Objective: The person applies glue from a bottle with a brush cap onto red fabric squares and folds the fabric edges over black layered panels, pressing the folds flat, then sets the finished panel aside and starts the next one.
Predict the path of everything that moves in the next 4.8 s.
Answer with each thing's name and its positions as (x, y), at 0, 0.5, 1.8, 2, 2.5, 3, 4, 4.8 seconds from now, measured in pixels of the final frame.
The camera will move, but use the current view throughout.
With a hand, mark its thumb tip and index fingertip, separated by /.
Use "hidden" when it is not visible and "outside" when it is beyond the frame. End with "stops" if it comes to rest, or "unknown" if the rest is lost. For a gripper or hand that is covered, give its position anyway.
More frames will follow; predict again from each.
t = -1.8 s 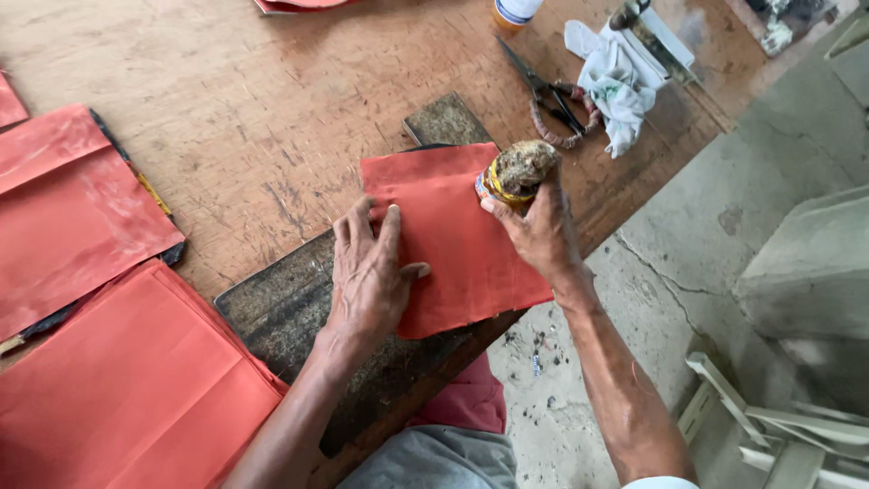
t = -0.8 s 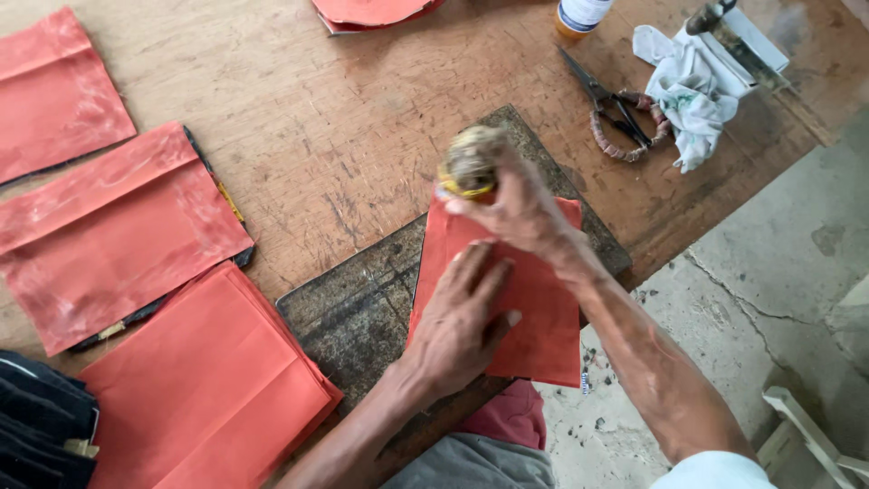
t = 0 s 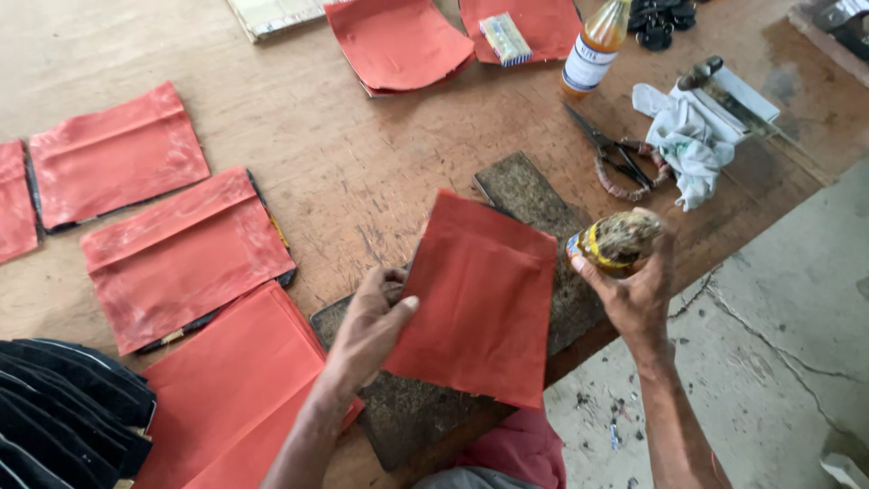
glue bottle with crusted top and yellow label: (614, 244) (576, 242) (585, 274) (584, 267) (583, 240) (566, 218) stops
red fabric-covered black panel: (475, 299) (451, 256) (396, 39) stops
creased red fabric square: (186, 258) (186, 258) (186, 258) (186, 258) (186, 258) (186, 258) (212, 257) (376, 269)
black patchwork panel with zipper: (190, 329) (190, 329) (190, 329) (190, 329) (190, 329) (190, 329) (228, 325) (333, 328)
left hand: (420, 294)/(414, 274) (385, 270)/(384, 244) (361, 65)/(349, 45) (356, 51)/(337, 39) (409, 228)/(412, 192) (268, 327)/(263, 301) (309, 330)/(294, 303) (277, 336)/(265, 314)
right hand: (578, 257)/(633, 217) (548, 263)/(596, 215) (556, 302)/(591, 253) (556, 296)/(588, 245) (556, 266)/(587, 235) (553, 263)/(611, 219) (247, 196)/(285, 156) (467, 283)/(479, 238)

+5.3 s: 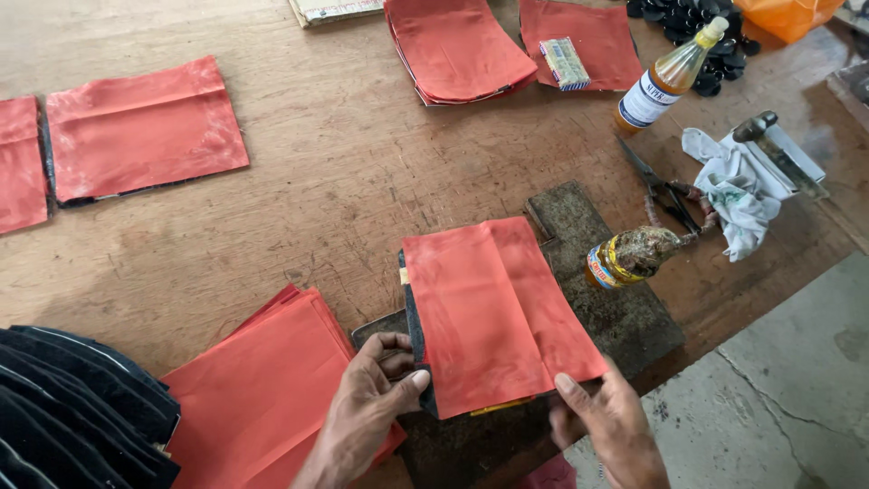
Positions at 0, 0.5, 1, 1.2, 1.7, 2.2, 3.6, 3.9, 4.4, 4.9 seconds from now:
creased red fabric square: (497, 312) (501, 315) (499, 313) (501, 309) (536, 307) (644, 300) (535, 108) (482, 217) (474, 283) (479, 310)
black patchwork panel with zipper: (415, 333) (423, 329) (426, 322) (427, 319) (467, 358) (479, 353) (496, 425) stops
left hand: (426, 371)/(417, 344) (425, 370)/(417, 340) (431, 380)/(420, 346) (433, 377)/(420, 345) (403, 408)/(404, 358) (415, 419)/(412, 368) (437, 137)/(399, 75) (417, 273)/(420, 254) (409, 328)/(409, 308) (419, 372)/(415, 342)
right hand: (565, 379)/(561, 361) (581, 398)/(611, 394) (445, 427)/(457, 376) (461, 400)/(460, 374) (598, 337)/(591, 307) (692, 378)/(688, 367) (629, 186)/(652, 173) (557, 289)/(566, 269) (549, 339)/(555, 321) (565, 367)/(568, 341)

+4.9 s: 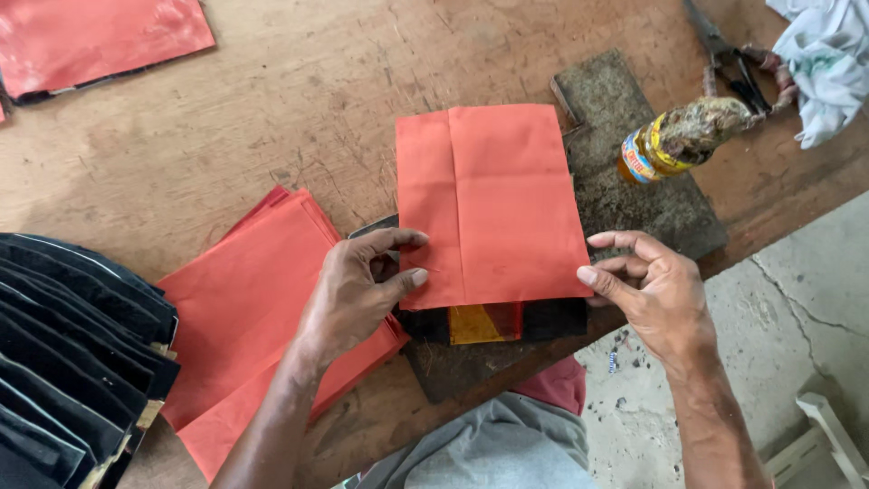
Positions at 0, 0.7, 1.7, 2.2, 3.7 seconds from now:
creased red fabric square: (490, 206) (489, 229) (491, 235) stops
left hand: (426, 275)/(422, 244) (422, 318)/(423, 271) (425, 329)/(422, 284) (427, 326)/(423, 278) (420, 357)/(475, 298)
right hand: (586, 270)/(592, 243) (586, 302)/(596, 271) (590, 316)/(603, 280) (591, 314)/(604, 275) (582, 325)/(599, 278)

